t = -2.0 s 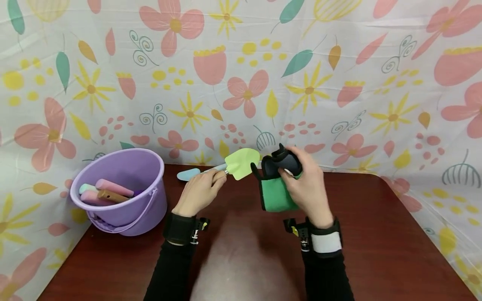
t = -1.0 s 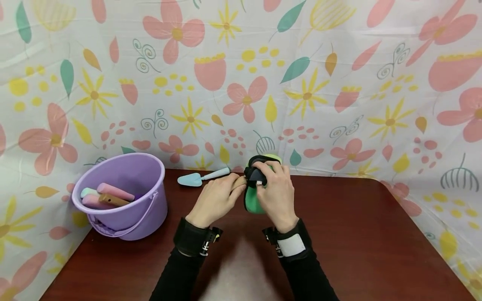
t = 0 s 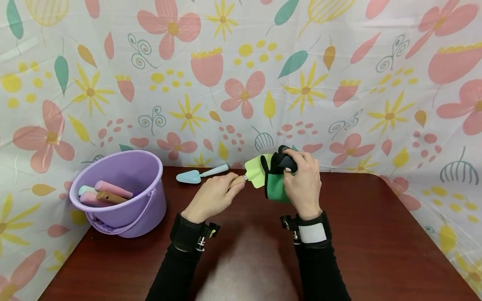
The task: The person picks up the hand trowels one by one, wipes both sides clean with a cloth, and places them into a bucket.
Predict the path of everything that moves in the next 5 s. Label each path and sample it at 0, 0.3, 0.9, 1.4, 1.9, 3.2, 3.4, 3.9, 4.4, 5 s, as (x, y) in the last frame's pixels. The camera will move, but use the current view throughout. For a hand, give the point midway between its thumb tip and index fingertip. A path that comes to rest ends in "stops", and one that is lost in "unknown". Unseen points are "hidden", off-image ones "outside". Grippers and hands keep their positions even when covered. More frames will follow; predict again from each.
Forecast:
green and black cloth: (278, 175) (282, 174) (267, 181) (262, 186) (266, 186) (269, 182) (266, 184) (264, 184) (278, 180) (274, 182)
right hand: (293, 158) (298, 156) (278, 164) (268, 171) (275, 170) (279, 166) (272, 168) (270, 169) (289, 163) (283, 166)

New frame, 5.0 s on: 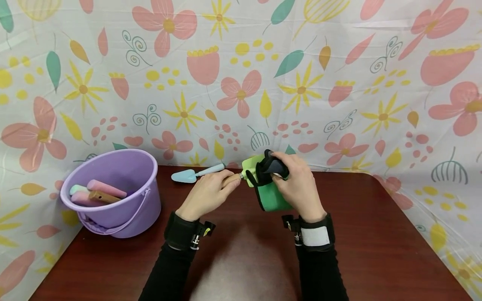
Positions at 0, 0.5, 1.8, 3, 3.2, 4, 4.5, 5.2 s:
lime green trowel with wooden handle: (245, 174) (243, 169) (249, 176) (259, 179) (259, 179) (250, 175) (251, 176) (258, 185)
green and black cloth: (270, 181) (263, 184) (268, 181) (273, 188) (274, 190) (290, 177) (295, 172) (285, 162)
left hand: (246, 182) (245, 180) (250, 186) (260, 184) (260, 186) (252, 183) (252, 185) (258, 192)
right hand: (279, 165) (270, 169) (277, 161) unknown

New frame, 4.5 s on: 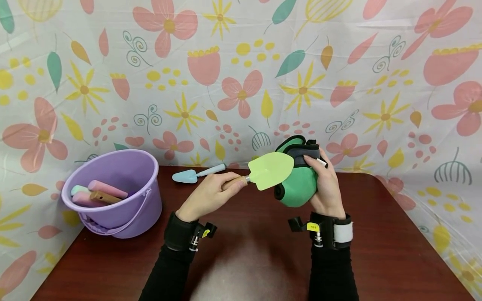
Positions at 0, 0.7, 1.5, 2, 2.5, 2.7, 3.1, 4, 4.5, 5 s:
lime green trowel with wooden handle: (252, 176) (259, 186) (253, 182) (248, 181) (260, 190) (259, 190) (257, 189) (246, 181) (243, 194) (209, 201)
green and black cloth: (297, 173) (286, 162) (291, 175) (293, 174) (280, 165) (284, 165) (285, 166) (304, 171) (300, 174) (306, 185)
left hand: (254, 186) (259, 193) (254, 190) (249, 188) (259, 196) (259, 196) (257, 196) (242, 191) (236, 201) (207, 208)
right hand: (315, 148) (304, 149) (310, 149) (310, 150) (299, 150) (302, 149) (307, 149) (328, 147) (323, 149) (321, 159)

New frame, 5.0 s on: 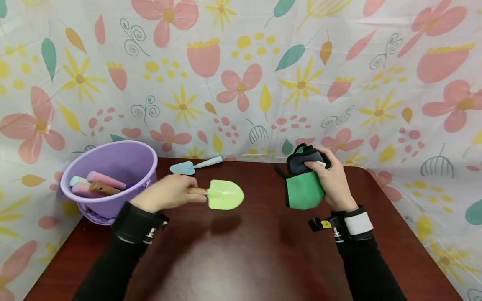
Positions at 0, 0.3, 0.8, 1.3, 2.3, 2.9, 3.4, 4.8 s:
lime green trowel with wooden handle: (210, 193) (179, 177) (117, 158) (116, 168) (131, 180) (137, 183) (131, 184) (131, 184)
green and black cloth: (304, 178) (309, 187) (313, 199) (306, 211) (297, 217) stops
left hand: (208, 200) (176, 183) (117, 165) (115, 172) (132, 184) (141, 184) (154, 169) unknown
right hand: (318, 154) (316, 163) (316, 175) (310, 188) (301, 195) (298, 194) (303, 192) (302, 196)

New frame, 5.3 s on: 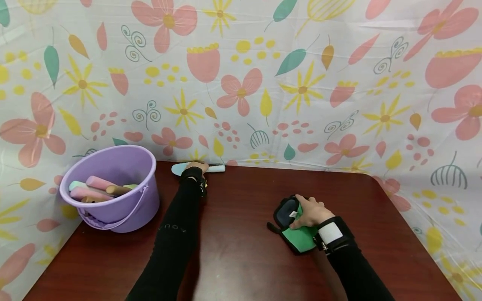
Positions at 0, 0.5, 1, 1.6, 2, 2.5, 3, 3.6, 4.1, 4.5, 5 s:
light blue trowel: (198, 173) (199, 174) (201, 171) (224, 154) (235, 159) (242, 168) (240, 176) (241, 178) (249, 173) stops
green and black cloth: (294, 226) (304, 220) (321, 190) (312, 164) (286, 163) (265, 165) (257, 169) (258, 170) (273, 166) (284, 165) (272, 166)
right hand: (301, 212) (309, 206) (331, 178) (326, 154) (302, 152) (279, 156) (266, 163) (268, 163) (288, 159) (299, 155) (286, 157)

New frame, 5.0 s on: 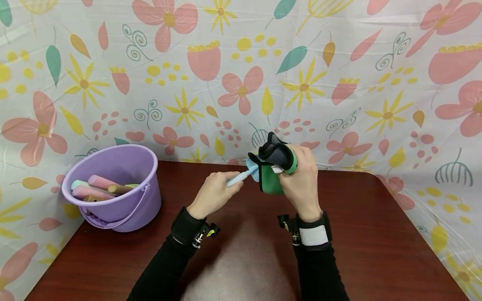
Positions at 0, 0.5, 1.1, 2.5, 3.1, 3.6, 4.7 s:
light blue trowel: (250, 171) (239, 179) (237, 178) (234, 177) (235, 182) (242, 182) (250, 177)
green and black cloth: (273, 163) (256, 172) (257, 172) (255, 180) (256, 183) (267, 180) (272, 175)
left hand: (250, 180) (243, 187) (247, 184) (245, 182) (249, 188) stops
right hand: (287, 155) (267, 165) (271, 166) (263, 173) (260, 175) (273, 171) (283, 164)

